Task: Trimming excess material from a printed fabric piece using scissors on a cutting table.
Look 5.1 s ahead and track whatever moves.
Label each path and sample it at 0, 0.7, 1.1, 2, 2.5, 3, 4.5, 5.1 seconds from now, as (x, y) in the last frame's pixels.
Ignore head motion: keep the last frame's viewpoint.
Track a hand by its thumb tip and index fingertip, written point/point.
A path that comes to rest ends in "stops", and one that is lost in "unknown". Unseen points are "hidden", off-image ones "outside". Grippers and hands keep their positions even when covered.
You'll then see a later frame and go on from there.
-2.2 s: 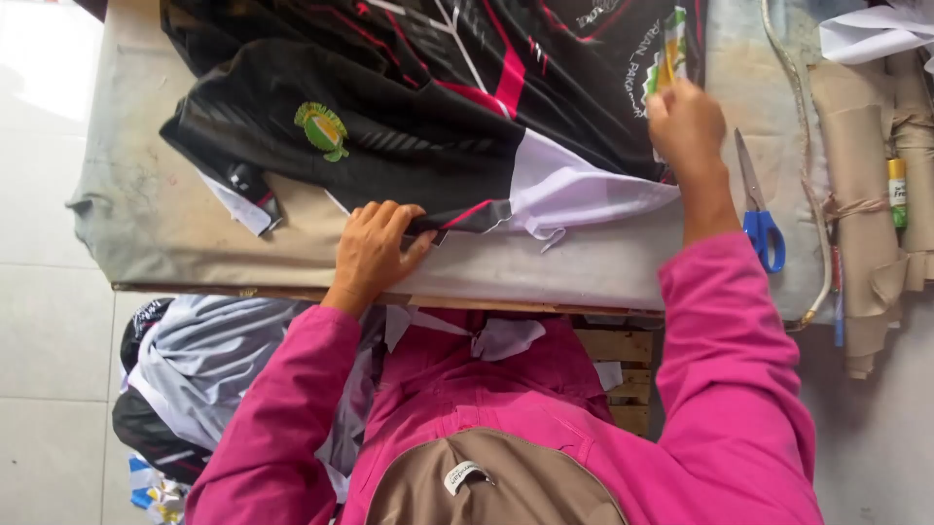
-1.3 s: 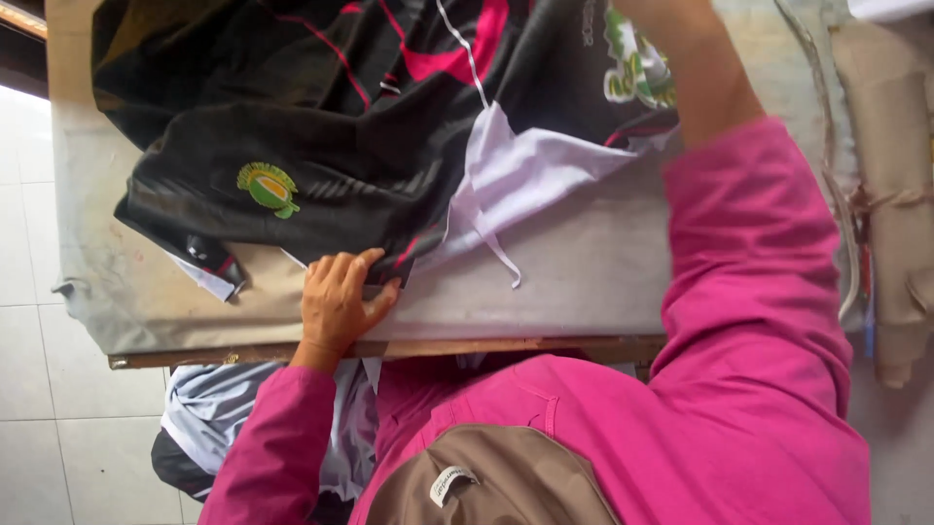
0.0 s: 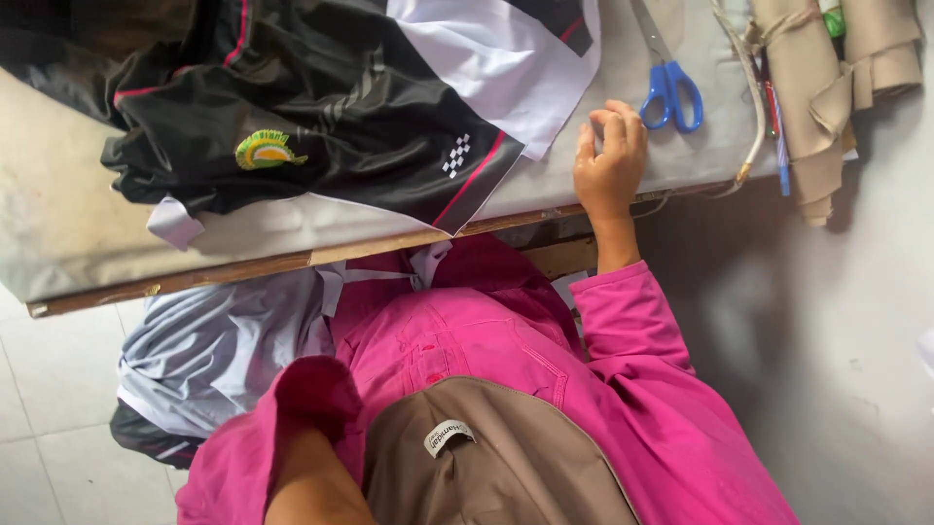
black printed jersey fabric with white edges: (350, 95) (350, 95) (335, 118) (313, 119) (324, 122) (323, 121) (327, 135) (319, 135)
left hand: (491, 320)/(531, 288) (492, 285)/(494, 266) (231, 150)/(176, 134) (447, 168)/(446, 133) (444, 136)/(437, 99) (475, 164)/(483, 130) (525, 247)/(526, 192) (438, 164)/(411, 118)
right hand: (587, 123)/(593, 118) (533, 161)/(530, 151) (502, 211)/(487, 183) (664, 93)/(688, 76) (514, 210)/(536, 194) (508, 187)/(511, 184) (531, 208)/(525, 211) (667, 126)/(686, 111)

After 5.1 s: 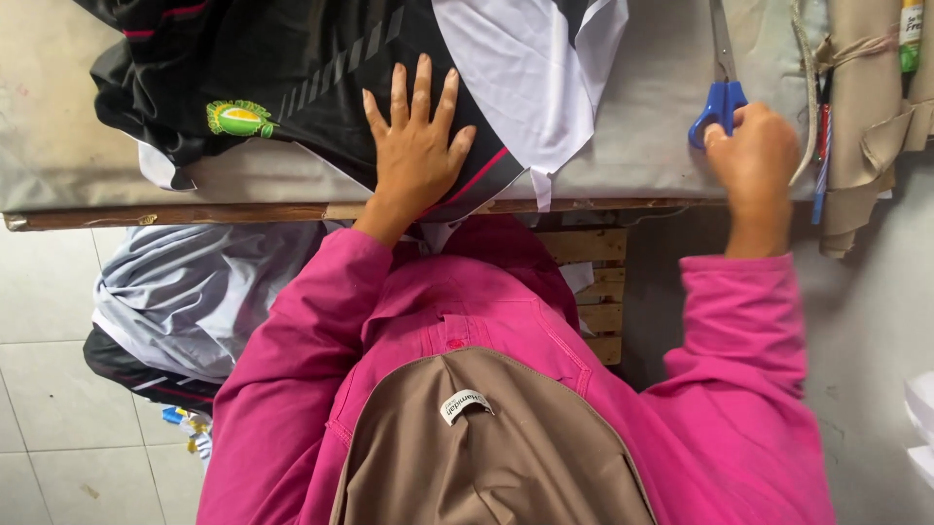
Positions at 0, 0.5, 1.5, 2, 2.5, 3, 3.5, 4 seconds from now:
black printed jersey fabric with white edges: (365, 73) (346, 43) (366, 93) (367, 96) (367, 99) (364, 101) (363, 96) (362, 90)
blue-handled scissors: (724, 76) (690, 180) (564, 233) (571, 223) (560, 216) (550, 210) (541, 198) (535, 191)
left hand: (476, 127)/(456, 71) (471, 4)/outside (478, 149)/(459, 99) (479, 149)/(459, 99) (486, 155)/(459, 100) (485, 156)/(457, 101) unknown
right hand: (714, 128)/(737, 116) (664, 258)/(647, 235) (578, 277)/(577, 285) (586, 267)/(600, 273) (570, 258)/(585, 262) (563, 252)/(583, 256) (550, 242)/(567, 247) (545, 237)/(566, 242)

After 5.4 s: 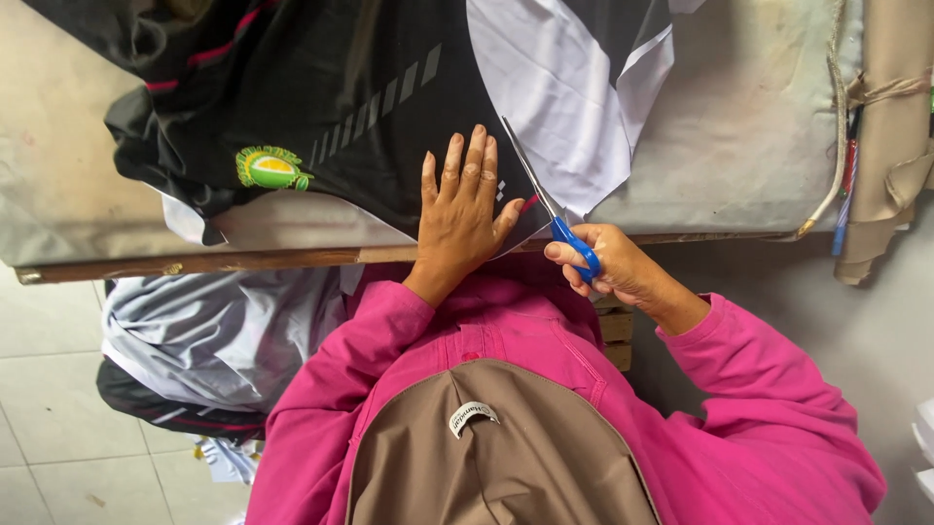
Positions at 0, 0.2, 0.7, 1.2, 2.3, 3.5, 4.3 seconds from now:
black printed jersey fabric with white edges: (394, 95) (395, 88) (392, 78) (394, 73) (387, 67) (378, 48) (379, 45)
blue-handled scissors: (549, 209) (546, 210) (534, 197) (522, 183) (497, 154) (484, 132) (471, 132)
left hand: (524, 199)/(495, 141) (521, 200)/(494, 142) (514, 200)/(494, 144) (510, 202)/(493, 145) (492, 229)/(488, 177) (445, 129)/(425, 78) (441, 127)/(417, 69)
right hand: (546, 248)/(561, 261) (541, 248)/(557, 263) (523, 231)/(539, 250) (512, 213)/(526, 235) (486, 176)/(498, 205) (472, 157)/(483, 189) (455, 153)/(464, 184)

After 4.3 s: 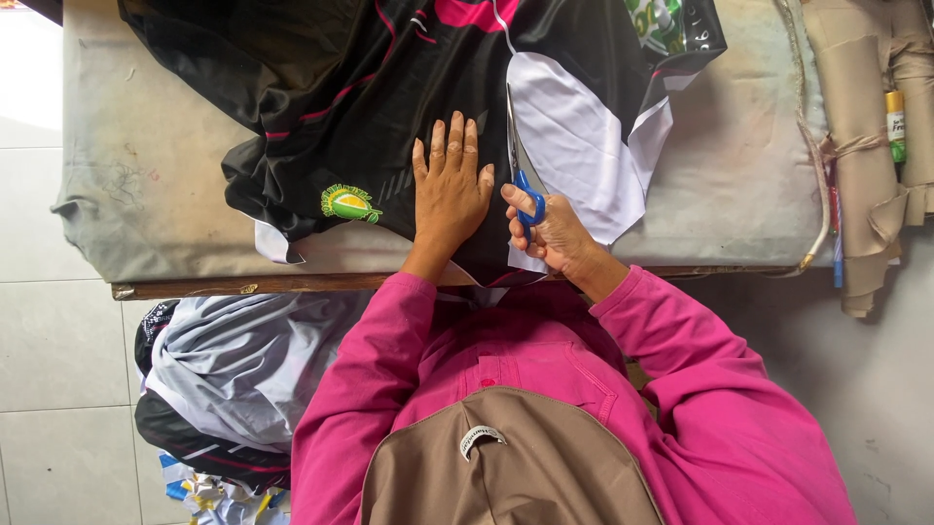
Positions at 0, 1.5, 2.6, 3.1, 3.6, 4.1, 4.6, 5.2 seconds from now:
black printed jersey fabric with white edges: (445, 105) (445, 102) (455, 100) (445, 94) (415, 69) (454, 82) (488, 100) (489, 121)
blue-handled scissors: (518, 166) (504, 133) (500, 123) (748, 147) (767, 161) stops
left hand: (489, 167)/(472, 123) (463, 165)/(465, 127) (449, 160)/(454, 127) (335, 135)/(327, 134) (440, 155)/(434, 139) (551, 248)/(548, 245) (572, 178)/(570, 152) (591, 224)/(591, 181)
right hand: (504, 183)/(508, 212) (487, 141)/(481, 176) (483, 132)/(471, 164) (732, 190)/(740, 202) (725, 61)/(699, 81) (704, 19)/(708, 18) (698, 93)/(729, 70) (635, 192)/(626, 190)

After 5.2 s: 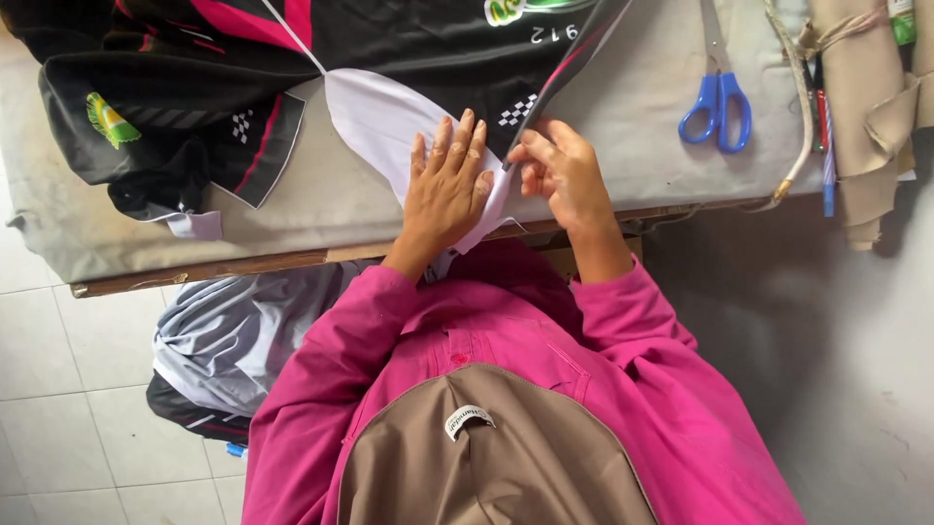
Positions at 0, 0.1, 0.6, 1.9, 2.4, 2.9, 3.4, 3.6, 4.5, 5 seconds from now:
black printed jersey fabric with white edges: (343, 73) (340, 72) (348, 102) (393, 114) (441, 134) (446, 144) stops
blue-handled scissors: (715, 70) (715, 70) (715, 70) (715, 73) (641, 227) (564, 274) (560, 268) (561, 270) (557, 256) (558, 248)
left hand: (492, 172)/(484, 124) (494, 174)/(487, 125) (501, 191)/(494, 138) (493, 180)/(457, 129) (484, 190)/(453, 147) (478, 196)/(448, 151) stops
right hand: (524, 129)/(529, 129) (513, 122)/(520, 131) (558, 126)/(579, 105) (697, 120)/(725, 107) (654, 270)/(643, 261) (574, 318)/(568, 323) (565, 310)/(568, 320) (565, 310)/(568, 320) (560, 299)/(567, 307) (562, 288)/(567, 295)

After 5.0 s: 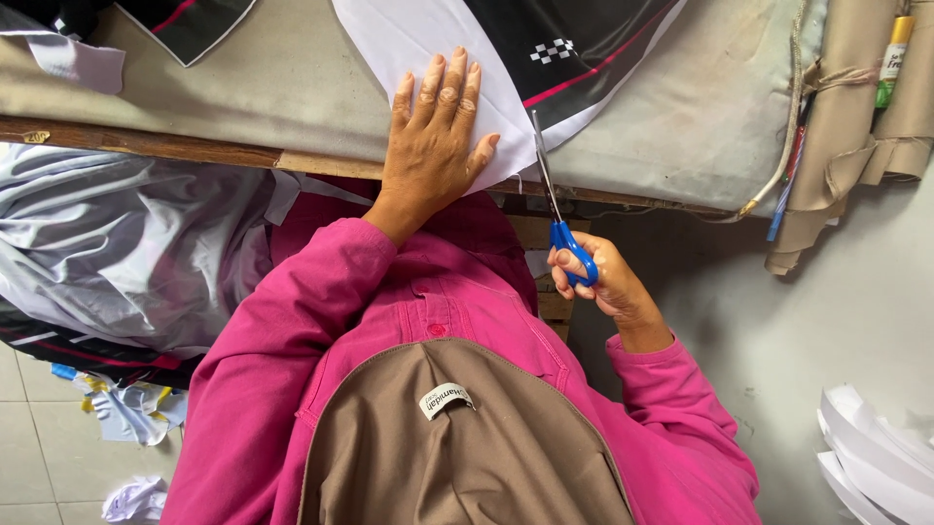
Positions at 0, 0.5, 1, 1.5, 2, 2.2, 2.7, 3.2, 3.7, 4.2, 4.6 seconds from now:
black printed jersey fabric with white edges: (485, 55) (481, 54) (486, 40) (481, 35) (477, 34) (476, 33) (476, 29) (471, 20) (468, 15) (461, 8) outside
blue-handled scissors: (556, 210) (557, 203) (563, 190) (560, 178) (558, 170) (552, 157) (554, 154) (545, 126) (541, 111) (538, 101) (532, 85)
right hand: (554, 254)/(553, 262) (555, 247)/(563, 257) (568, 237)/(570, 244) (564, 226)/(576, 234) (562, 218)/(572, 226) (557, 206)/(568, 215) (559, 204)/(579, 212) (550, 178)/(568, 184) (548, 165)/(571, 173) (541, 150)/(559, 163) (534, 137)/(553, 150)

